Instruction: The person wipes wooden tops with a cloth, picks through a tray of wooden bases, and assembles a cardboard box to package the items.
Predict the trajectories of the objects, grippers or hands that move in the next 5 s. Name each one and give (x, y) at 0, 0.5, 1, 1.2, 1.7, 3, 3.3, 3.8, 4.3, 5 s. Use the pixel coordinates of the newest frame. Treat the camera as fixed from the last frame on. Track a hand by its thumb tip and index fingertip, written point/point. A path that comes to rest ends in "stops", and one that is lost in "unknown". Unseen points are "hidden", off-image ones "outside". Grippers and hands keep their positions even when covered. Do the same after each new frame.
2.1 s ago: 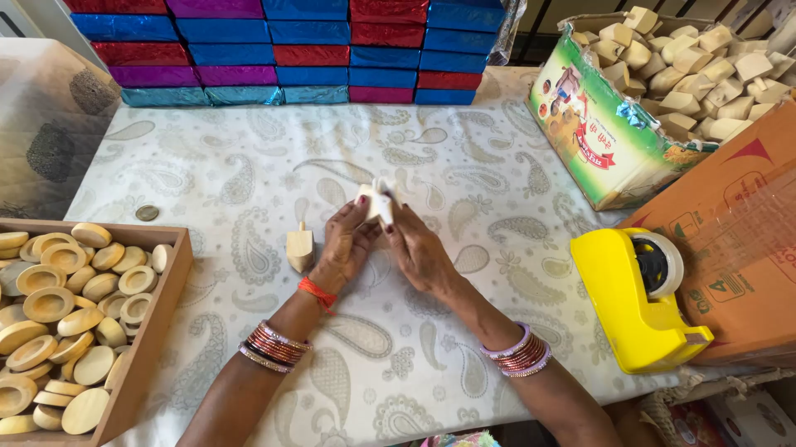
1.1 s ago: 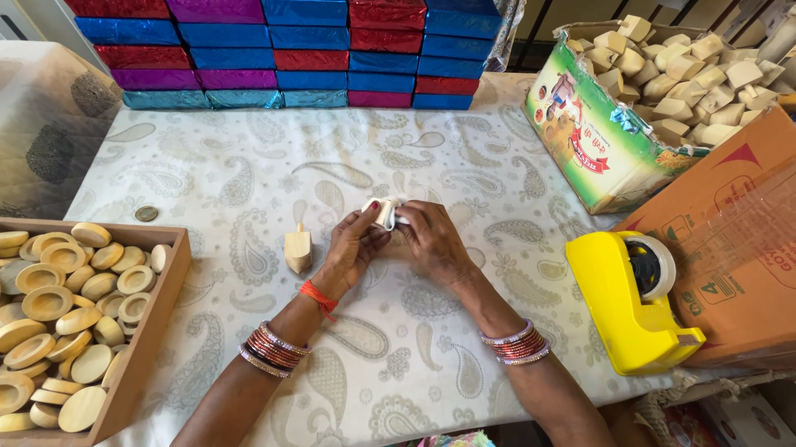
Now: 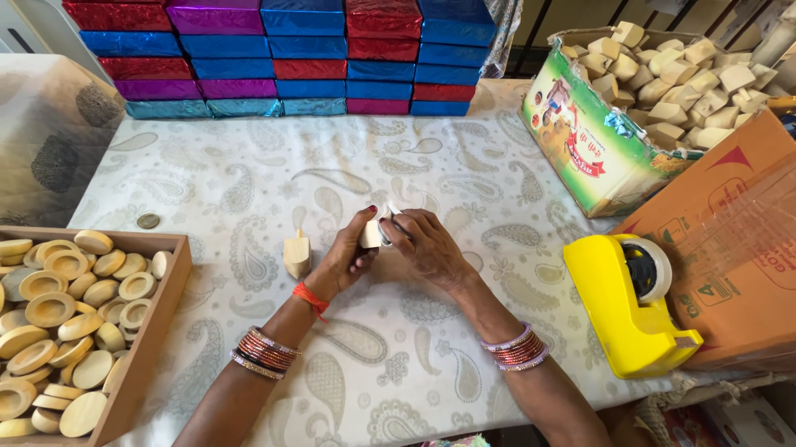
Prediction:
wooden spinning top: (372, 233) (384, 228) (382, 227) (379, 235) (388, 223) (371, 206) (371, 208) (378, 214) (381, 215) (379, 225)
small white cloth: (388, 223) (408, 253) (401, 258) (394, 232) (406, 259) (391, 216) (384, 218) (395, 221) (401, 220) (395, 218)
left hand: (370, 208)/(377, 235) (392, 246)/(387, 213) (392, 237)/(382, 213) (373, 215)/(385, 232) (391, 239)/(389, 206) (365, 213)/(364, 197) (378, 223)/(364, 202) (390, 230)/(375, 207) (376, 220)/(376, 205) (377, 220)/(382, 210)
right hand: (398, 238)/(384, 223) (405, 234)/(403, 219) (404, 228)/(403, 235) (402, 237)/(399, 225) (405, 222)/(391, 237) (403, 234)/(390, 210) (407, 236)/(386, 206) (405, 225)/(400, 213) stops

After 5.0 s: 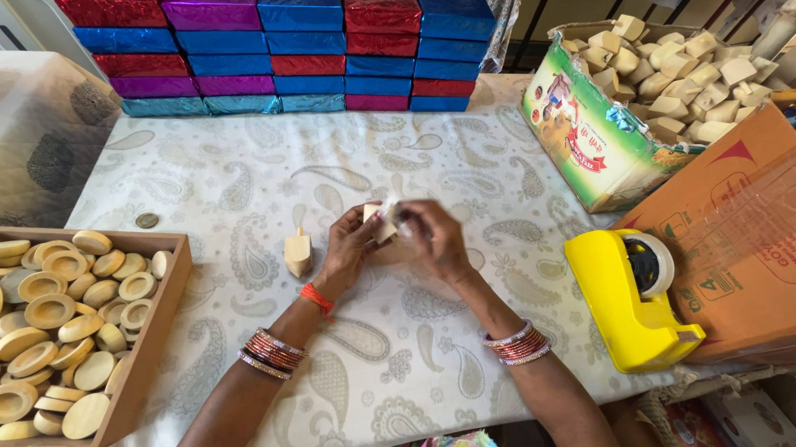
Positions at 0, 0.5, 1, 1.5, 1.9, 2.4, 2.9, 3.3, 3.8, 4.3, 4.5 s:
wooden spinning top: (377, 221) (371, 206) (387, 217) (391, 216) (392, 215) (383, 209) (380, 205) (382, 213) (384, 210) (394, 223) (396, 222)
small white cloth: (393, 214) (377, 218) (400, 224) (394, 223) (386, 223) (377, 224) (387, 227) (397, 230) (383, 226) (401, 214) (404, 213)
left hand: (375, 216)/(380, 206) (370, 221)/(370, 202) (379, 218)/(383, 206) (381, 220)/(386, 213) (379, 223)/(384, 213) (371, 221)/(377, 205) (372, 212)/(379, 200) (377, 216)/(386, 207) (374, 220)/(381, 206) (387, 226)/(394, 213) (388, 225)/(396, 212)
right hand: (407, 217)/(401, 208) (388, 234)/(382, 224) (403, 220)/(401, 210) (402, 221)/(402, 214) (398, 229)/(397, 218) (385, 238)/(382, 227) (395, 227)/(395, 217) (405, 224)/(403, 216) (397, 228)/(394, 220) (414, 214)/(412, 210) (415, 214)/(416, 200)

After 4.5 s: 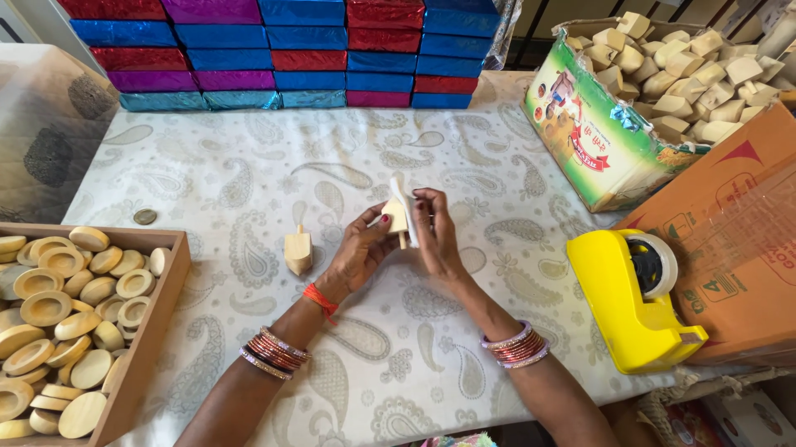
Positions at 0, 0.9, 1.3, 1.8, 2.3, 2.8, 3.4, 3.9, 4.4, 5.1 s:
wooden spinning top: (396, 216) (381, 202) (380, 201) (383, 204) (385, 205) (385, 208) (397, 211) (402, 214) (394, 213) hidden
small white cloth: (404, 206) (399, 196) (398, 200) (396, 195) (396, 195) (400, 200) (409, 193) (406, 190) (404, 188) (369, 200)
left hand: (388, 218)/(395, 205) (379, 210)/(372, 191) (380, 210)/(368, 189) (386, 213)/(374, 193) (387, 216)/(376, 199) (385, 214)/(376, 200) (400, 225)/(389, 204) (401, 224)/(395, 203) (384, 214)/(389, 209) (366, 216)/(368, 197)
right hand: (415, 208)/(416, 194) (404, 219)/(402, 196) (401, 219)/(400, 198) (408, 215)/(399, 191) (403, 222)/(410, 194) (413, 220)/(403, 205) (417, 212)/(415, 207) (424, 210)/(400, 215) (415, 212)/(409, 183) (382, 240)/(373, 205)

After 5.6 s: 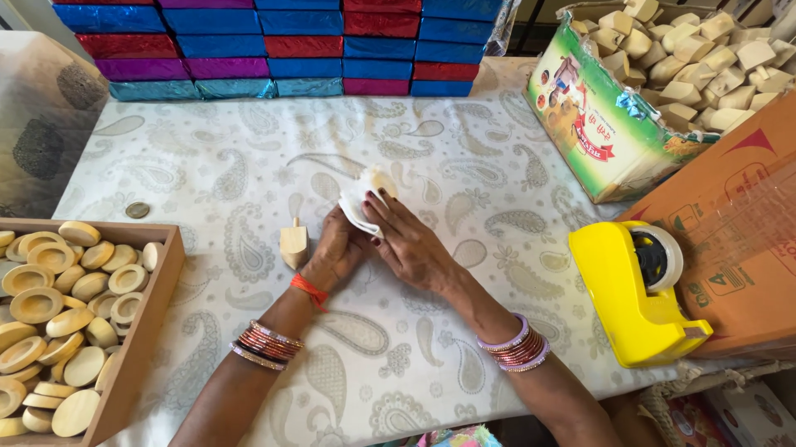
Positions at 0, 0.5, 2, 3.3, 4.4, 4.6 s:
small white cloth: (363, 199) (361, 200) (376, 186) (371, 201) (378, 185) (386, 182)
left hand: (358, 204)/(365, 193) (358, 203)/(365, 193) (377, 211)/(386, 195) (364, 198)/(371, 196) (371, 208)/(383, 202) (373, 206)/(382, 199)
right hand: (375, 239)/(365, 203) (376, 240)/(364, 204) (396, 216)/(380, 189) (382, 235)/(371, 201) (395, 223)/(384, 189) (398, 222)/(390, 188)

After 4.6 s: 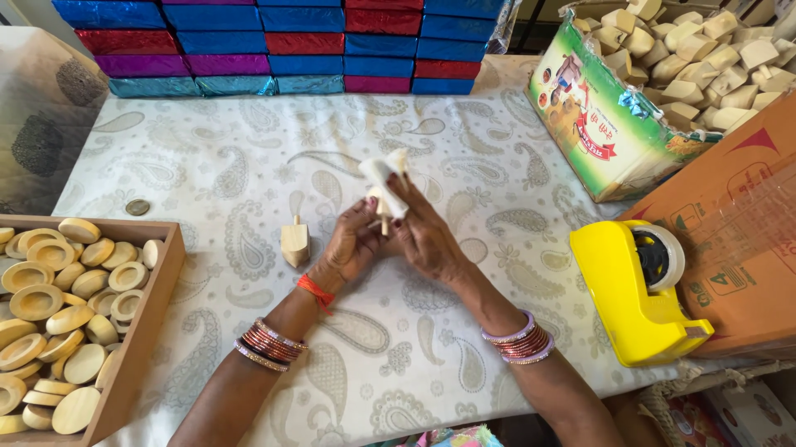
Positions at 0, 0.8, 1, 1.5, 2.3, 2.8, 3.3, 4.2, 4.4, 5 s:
small white cloth: (386, 179) (390, 175) (360, 196) (361, 196) (377, 184) (366, 191) (362, 195) (372, 188) (357, 196) (395, 170)
left hand: (372, 203)/(382, 196) (374, 203)/(385, 193) (352, 196)/(366, 190) (352, 196)/(365, 187) (364, 198)/(374, 189) (363, 200)/(372, 186) (357, 197)/(366, 186) (359, 196)/(363, 189) (351, 195)/(364, 187) (367, 199)/(378, 190)
right hand: (398, 219)/(390, 185) (403, 211)/(394, 179) (378, 237)/(363, 204) (376, 236)/(361, 204) (392, 221)/(382, 187) (383, 229)/(370, 196) (377, 232)/(364, 201) (386, 225)/(377, 189) (381, 231)/(363, 199) (404, 209)/(398, 174)

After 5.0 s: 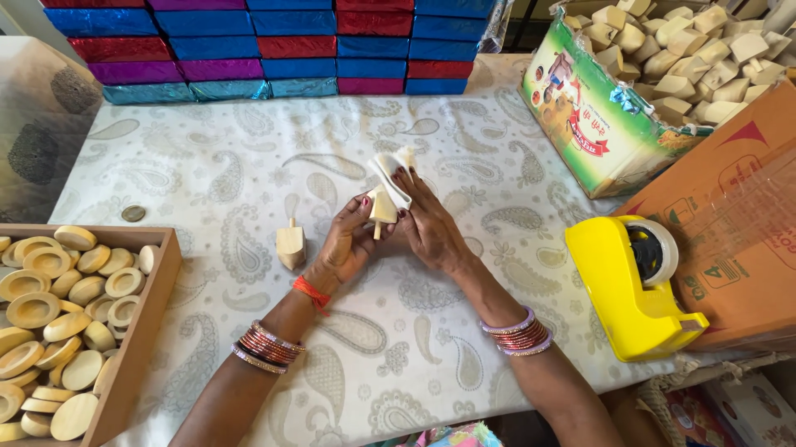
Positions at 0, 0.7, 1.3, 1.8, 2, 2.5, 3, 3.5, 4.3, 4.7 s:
wooden spinning top: (383, 209) (379, 219) (375, 228) (373, 221) (377, 217) (374, 222) hidden hidden (384, 215) (386, 218)
small white cloth: (393, 173) (360, 200) (367, 192) (369, 189) (374, 189) (370, 192) (363, 197) (357, 201) (389, 179) (387, 177)
right hand: (403, 210)/(396, 176) (376, 238)/(362, 207) (384, 228)/(370, 195) (386, 222)/(370, 193) (387, 224)/(376, 192) (384, 223)/(373, 192) (378, 233)/(363, 203) (373, 242)/(360, 210) (401, 215)/(394, 180) (398, 212)/(392, 180)

